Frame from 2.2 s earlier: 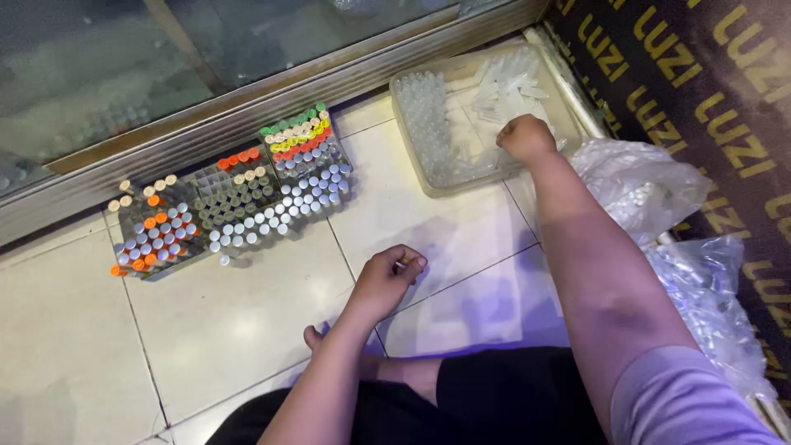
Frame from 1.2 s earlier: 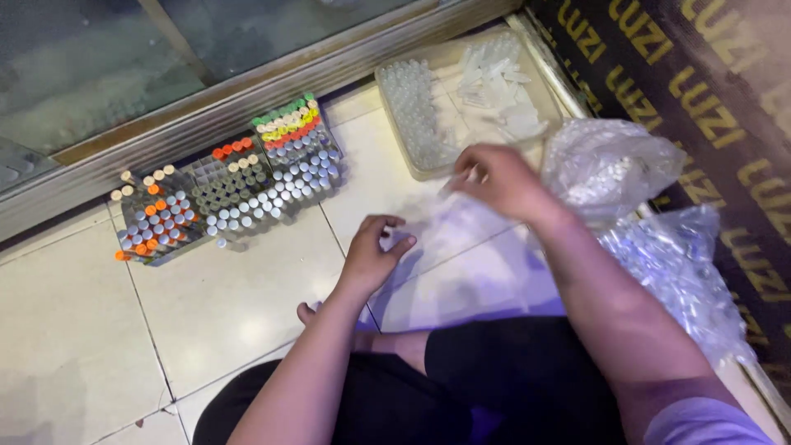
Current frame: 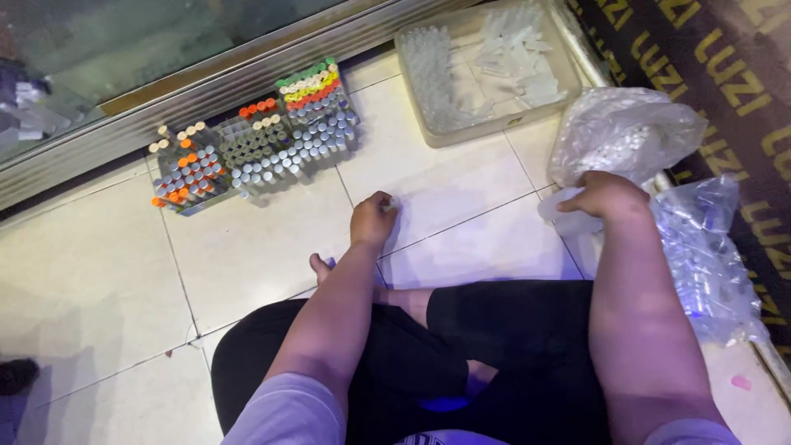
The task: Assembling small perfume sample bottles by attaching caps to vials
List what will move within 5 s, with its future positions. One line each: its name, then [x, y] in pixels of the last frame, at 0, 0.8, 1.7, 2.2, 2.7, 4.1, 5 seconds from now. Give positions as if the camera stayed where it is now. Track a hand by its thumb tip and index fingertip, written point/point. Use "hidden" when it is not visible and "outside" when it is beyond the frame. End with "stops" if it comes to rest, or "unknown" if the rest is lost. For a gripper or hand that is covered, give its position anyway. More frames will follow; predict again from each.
translucent white plastic bottle: [560, 205] [465, 201] [432, 212] [436, 209] [437, 210] [434, 197] [460, 174]
white bottle screw cap: [549, 193] [486, 188] [456, 194] [443, 197] [449, 194] hidden hidden
left hand: [394, 210]/[391, 201] [468, 236]/[438, 184] [443, 231]/[445, 212] [440, 232]/[448, 208] [448, 231]/[451, 205] [447, 216]/[438, 189] [400, 211]/[393, 200]
right hand: [557, 209]/[578, 185] [475, 196]/[478, 182] [435, 200]/[438, 195] [461, 207]/[439, 171] [454, 197]/[440, 189] [412, 221]/[416, 171] [439, 196]/[445, 166]

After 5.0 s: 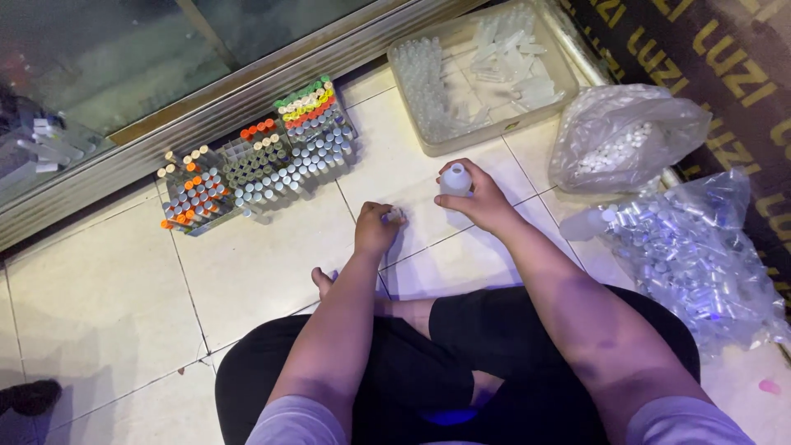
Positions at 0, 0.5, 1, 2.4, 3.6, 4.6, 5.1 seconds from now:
small clear glass vial: [394, 216] [398, 174] [414, 179] [410, 185] stops
translucent white plastic bottle: [455, 182] [463, 164] [449, 167] stops
left hand: [402, 220]/[394, 209] [412, 179]/[409, 174] [428, 178]/[429, 181] [429, 177]/[426, 188] stops
right hand: [436, 204]/[441, 174] [448, 187]/[457, 153] [436, 188]/[443, 149] [447, 187]/[445, 144] [456, 185]/[446, 141] stops

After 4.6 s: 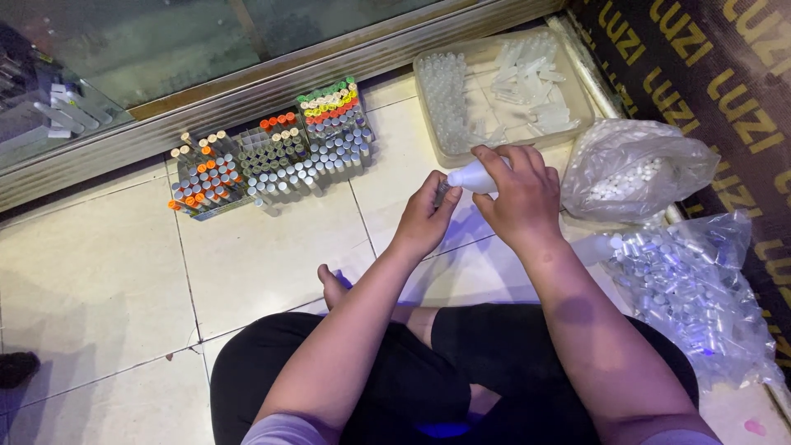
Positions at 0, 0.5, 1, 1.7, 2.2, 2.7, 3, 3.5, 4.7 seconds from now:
translucent white plastic bottle: [475, 177] [474, 178] [474, 177] [475, 177] [475, 177] [475, 177] [475, 177] [475, 181] [462, 206]
right hand: [480, 194]/[477, 152] [479, 193]/[476, 153] [480, 194]/[478, 152] [482, 195]/[478, 152] [482, 194]/[478, 152] [482, 193]/[477, 151] [482, 194]/[478, 151] [473, 199]/[472, 157] [451, 221]/[458, 188]

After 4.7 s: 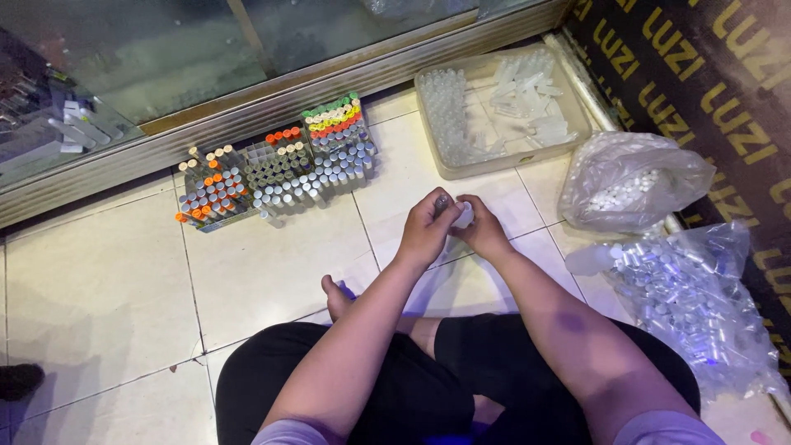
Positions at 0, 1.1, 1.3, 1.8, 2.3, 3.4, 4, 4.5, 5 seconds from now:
small clear glass vial: [440, 205] [450, 206] [448, 205] [458, 222] [461, 230] [558, 229] [557, 227] [510, 229] [452, 232]
small white vial plug: hidden hidden hidden hidden hidden hidden hidden [566, 194] [461, 219]
left hand: [460, 205]/[453, 215] [472, 231]/[459, 183] [468, 235]/[455, 186] [470, 233]/[478, 210] [472, 237]/[476, 208] [573, 232]/[582, 225] [573, 231]/[580, 225] [529, 231]/[535, 227] [465, 235]/[468, 231]
right hand: [451, 232]/[458, 199] [434, 214]/[458, 183] [431, 225]/[458, 193] [521, 222]/[475, 223] [485, 265]/[471, 233] [631, 191]/[625, 183] [617, 188]/[620, 181] [566, 201]/[557, 185] [457, 223]/[457, 214]

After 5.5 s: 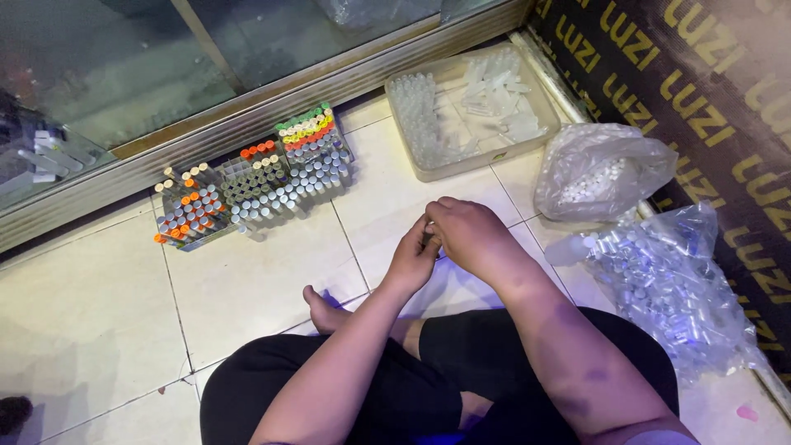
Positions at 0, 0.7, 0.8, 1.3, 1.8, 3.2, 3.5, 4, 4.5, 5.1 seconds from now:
small clear glass vial: [429, 232] hidden hidden hidden hidden hidden hidden hidden [412, 220] [413, 217]
left hand: [441, 236]/[443, 217] [435, 232]/[438, 233] [433, 232]/[436, 234] [429, 233]/[436, 235] [423, 232]/[431, 237] [439, 237]/[440, 236] [427, 243]/[429, 242] [431, 246]/[432, 243] [420, 218]/[420, 222] [425, 216]/[424, 221]
right hand: [436, 233]/[437, 226] [430, 225]/[433, 224] [428, 227]/[432, 224] [420, 228]/[428, 226] [416, 229]/[424, 228] [441, 230]/[440, 230] [432, 244]/[434, 242] [430, 239]/[433, 235] [466, 195]/[454, 171] [447, 220]/[433, 230]

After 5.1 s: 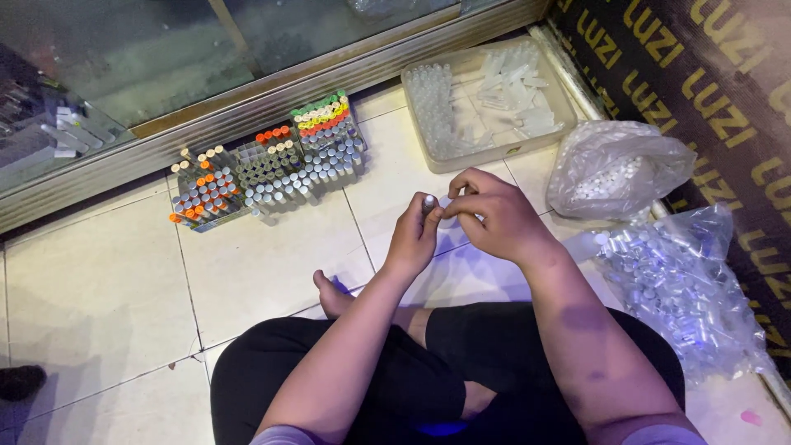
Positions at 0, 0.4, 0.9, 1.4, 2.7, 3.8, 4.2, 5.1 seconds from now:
small clear glass vial: [428, 206] [427, 207] [428, 206] [428, 206] [429, 207] [428, 207] [429, 208] [451, 230]
small white vial plug: [429, 200] [428, 200] [430, 200] [430, 199] [432, 199] [429, 200] [431, 201] [459, 220]
left hand: [439, 206]/[438, 211] [439, 206]/[438, 211] [439, 208]/[437, 213] [440, 206]/[439, 211] [441, 208]/[440, 212] [439, 207]/[439, 213] [439, 208]/[438, 213] [454, 234]/[457, 225]
right hand: [463, 209]/[448, 219] [468, 206]/[450, 223] [474, 204]/[441, 199] [473, 200]/[450, 211] [475, 195]/[445, 200] [468, 194]/[455, 223] [472, 200]/[451, 198] [462, 239]/[465, 221]

